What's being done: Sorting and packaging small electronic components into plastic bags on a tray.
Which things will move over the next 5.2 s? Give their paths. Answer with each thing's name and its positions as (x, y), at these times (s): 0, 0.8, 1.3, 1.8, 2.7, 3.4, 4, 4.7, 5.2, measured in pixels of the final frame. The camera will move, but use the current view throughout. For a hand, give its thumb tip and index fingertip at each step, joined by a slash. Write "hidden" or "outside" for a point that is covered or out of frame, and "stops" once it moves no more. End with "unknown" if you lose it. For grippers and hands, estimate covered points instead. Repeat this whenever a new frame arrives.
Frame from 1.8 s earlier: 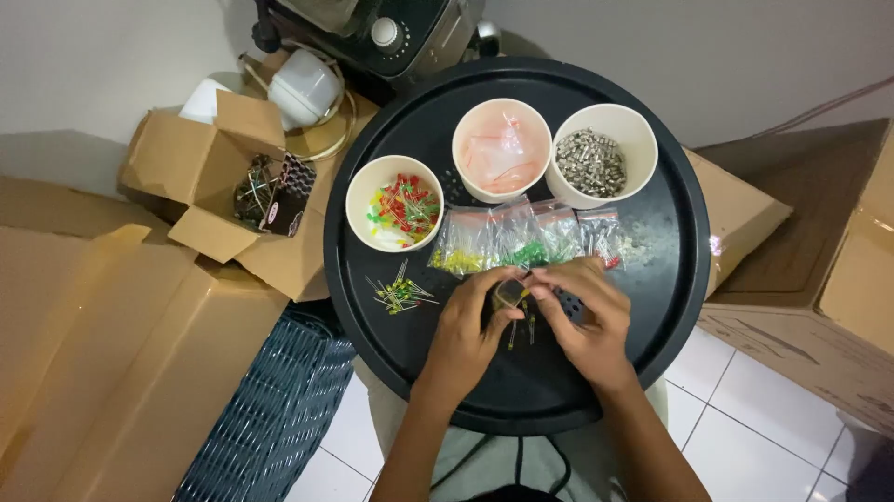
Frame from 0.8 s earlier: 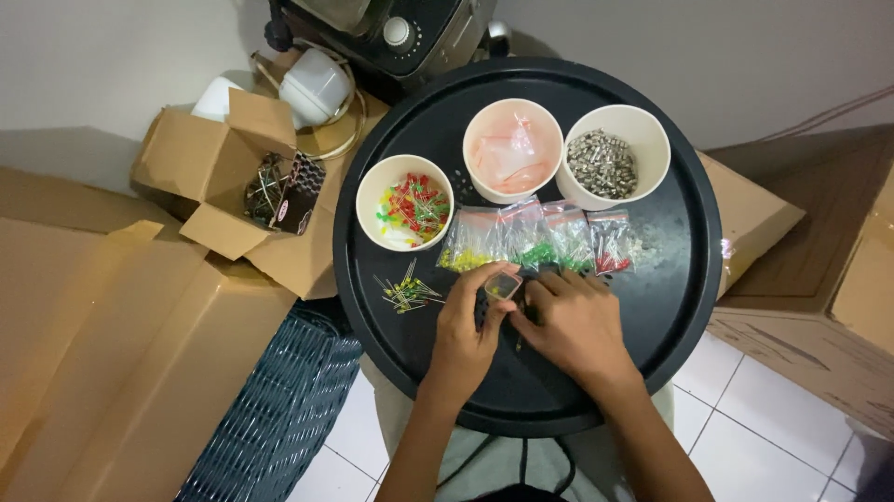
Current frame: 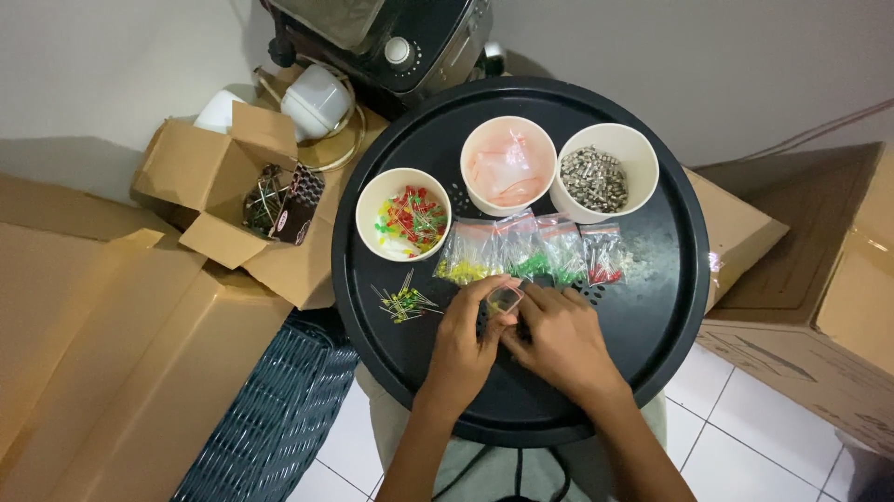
yellow LED: hidden hidden (536, 292) (526, 308) hidden hidden hidden hidden hidden
yellow LED: hidden (535, 342) (535, 342) (535, 342) (535, 342) (535, 342) (535, 342) (534, 321) (533, 304)
left hand: (517, 311)/(509, 272) (509, 312)/(499, 272) (529, 322)/(522, 280) (531, 324)/(526, 286) (515, 316)/(521, 288) (525, 323)/(518, 284) stops
right hand: (500, 325)/(518, 314) (532, 304)/(529, 303) (530, 308)/(535, 299) (537, 312)/(527, 306) (541, 326)/(539, 334) (547, 302)/(552, 284) (545, 301)/(539, 301) (531, 343)/(539, 349) (536, 304)/(549, 277)

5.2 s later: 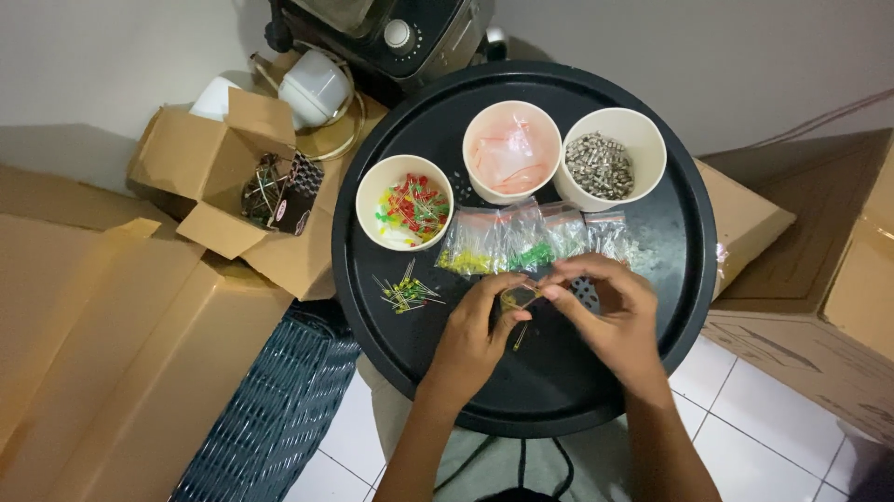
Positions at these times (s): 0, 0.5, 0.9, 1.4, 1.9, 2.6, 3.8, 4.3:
small clear zip bag of yellow LEDs: (517, 298) (520, 303) (527, 305) (518, 303) (520, 307) (523, 304) (535, 314) (539, 319)
yellow LED: (520, 337) (520, 337) (520, 337) (520, 337) (539, 316) (566, 285) (566, 303) hidden
left hand: (527, 312)/(520, 274) (534, 317)/(524, 282) (537, 322)/(532, 284) (531, 317)/(529, 281) (538, 322)/(529, 285) (539, 321)/(530, 277) (551, 336)/(544, 285) (539, 331)/(526, 273)
right hand: (540, 292)/(553, 265) (532, 291)/(541, 287) (581, 296)/(550, 309) (527, 334)/(520, 326) (526, 338)/(534, 338) (567, 283)/(561, 287) (576, 291)/(593, 288) (546, 332)/(529, 299)

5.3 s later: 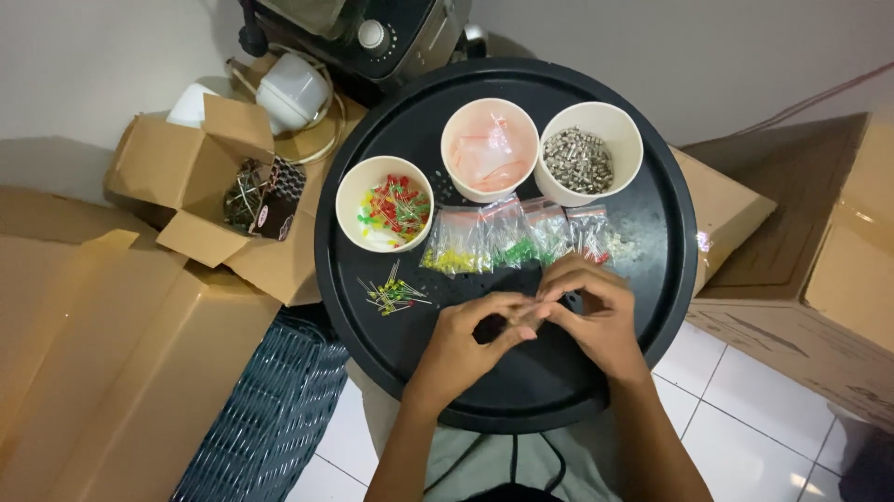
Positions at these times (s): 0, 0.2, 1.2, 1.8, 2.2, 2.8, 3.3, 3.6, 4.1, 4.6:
left hand: (536, 329)/(534, 291) (529, 320)/(531, 279) (505, 301)/(508, 298) (500, 301)/(499, 297) (505, 303)/(505, 303) (495, 300)/(494, 301) (508, 305)/(506, 302) (504, 304)/(505, 306) (500, 302)/(494, 304) (502, 302)/(504, 305)
right hand: (531, 302)/(543, 297) (531, 300)/(542, 298) (522, 310)/(531, 298) (533, 298)/(535, 297) (522, 301)/(523, 301) (530, 294)/(532, 295) (522, 295)/(523, 298) (512, 304)/(512, 306) (528, 291)/(524, 294) (517, 302)/(517, 311)

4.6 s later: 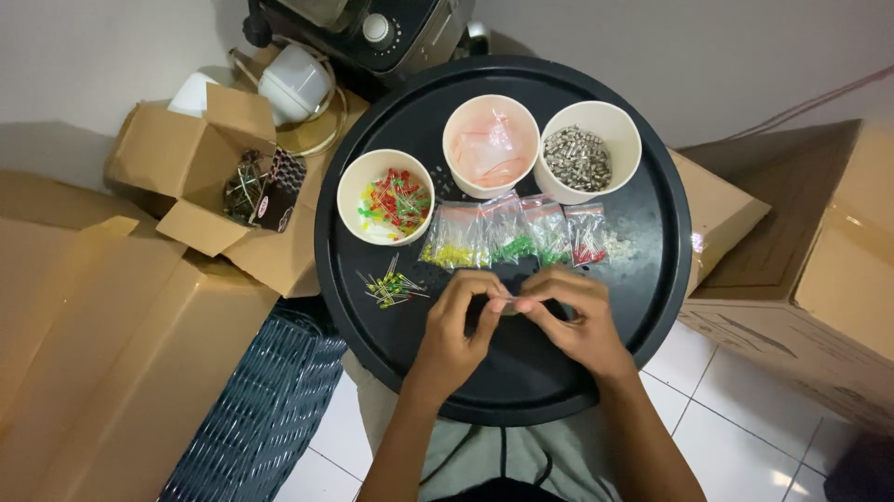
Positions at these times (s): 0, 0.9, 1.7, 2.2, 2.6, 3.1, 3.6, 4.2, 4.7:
small clear zip bag of yellow LEDs: (510, 304) (509, 291) (471, 245) (456, 223) (464, 225) (467, 232) (463, 226) (462, 239) (462, 239)
left hand: (499, 296)/(500, 299) (504, 300)/(508, 282) (460, 266)/(463, 244) (434, 231)/(433, 208) (448, 234)/(453, 208) (461, 249)/(455, 219) (450, 241)/(462, 220) (431, 250)/(440, 227) (336, 297)/(333, 278)
right hand: (514, 297)/(513, 305) (523, 296)/(534, 288) (489, 269)/(487, 256) (463, 243)/(456, 222) (475, 228)/(462, 218) (483, 243)/(473, 224) (477, 253)/(470, 229) (459, 245)/(450, 233) (389, 291)/(377, 278)

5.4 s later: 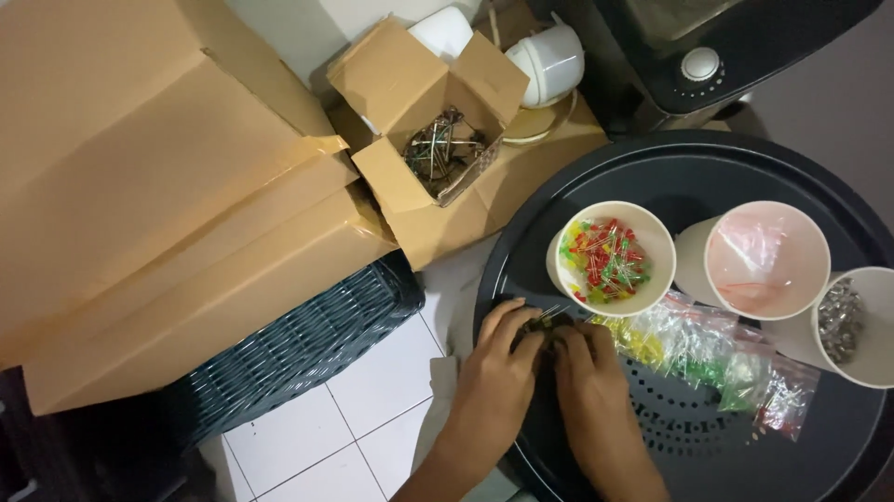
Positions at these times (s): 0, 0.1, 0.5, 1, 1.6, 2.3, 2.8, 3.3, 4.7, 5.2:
left hand: (535, 345)/(543, 334) (541, 343)/(544, 332) (545, 346)/(548, 333) (547, 346)/(553, 337) (549, 349)/(559, 338) (545, 347)/(554, 342) (549, 349)/(554, 342) (551, 355)/(553, 341) (564, 342)/(572, 328) (563, 351)/(570, 340)

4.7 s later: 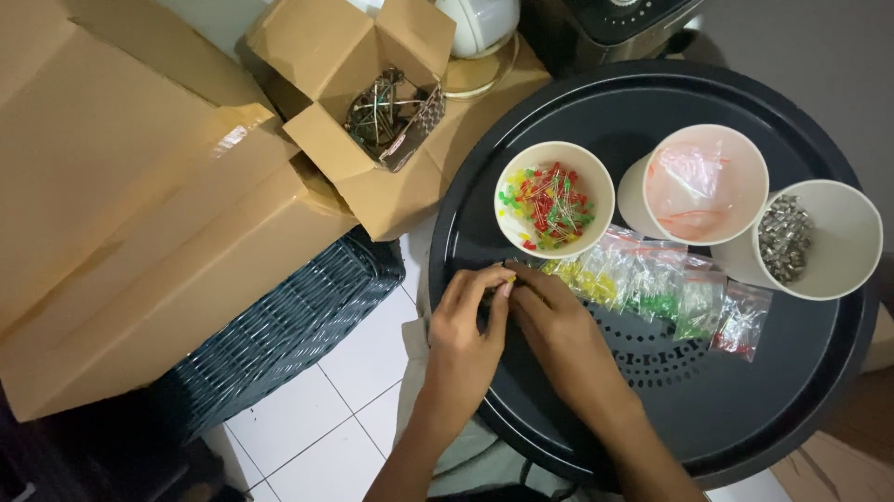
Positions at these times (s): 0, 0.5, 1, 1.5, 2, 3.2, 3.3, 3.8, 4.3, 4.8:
small bunch of yellow LEDs: (510, 280) (511, 287) (519, 294) (617, 331) (694, 372) hidden hidden hidden hidden hidden
left hand: (503, 289)/(510, 275) (503, 298)/(510, 286) (512, 303)/(514, 289) (618, 353)/(614, 308) (681, 384)/(703, 357) (652, 365)/(668, 348) (650, 370)/(664, 346) (646, 387)/(658, 344) (652, 409)/(661, 354) (672, 406)/(671, 340)
right hand: (510, 307)/(500, 278) (515, 307)/(515, 291) (523, 310)/(536, 286) (632, 340)/(631, 325) (707, 379)/(704, 358) (668, 361)/(668, 348) (666, 360)/(667, 347) (651, 357)/(647, 346) (653, 370)/(642, 348) (678, 353)/(663, 333)

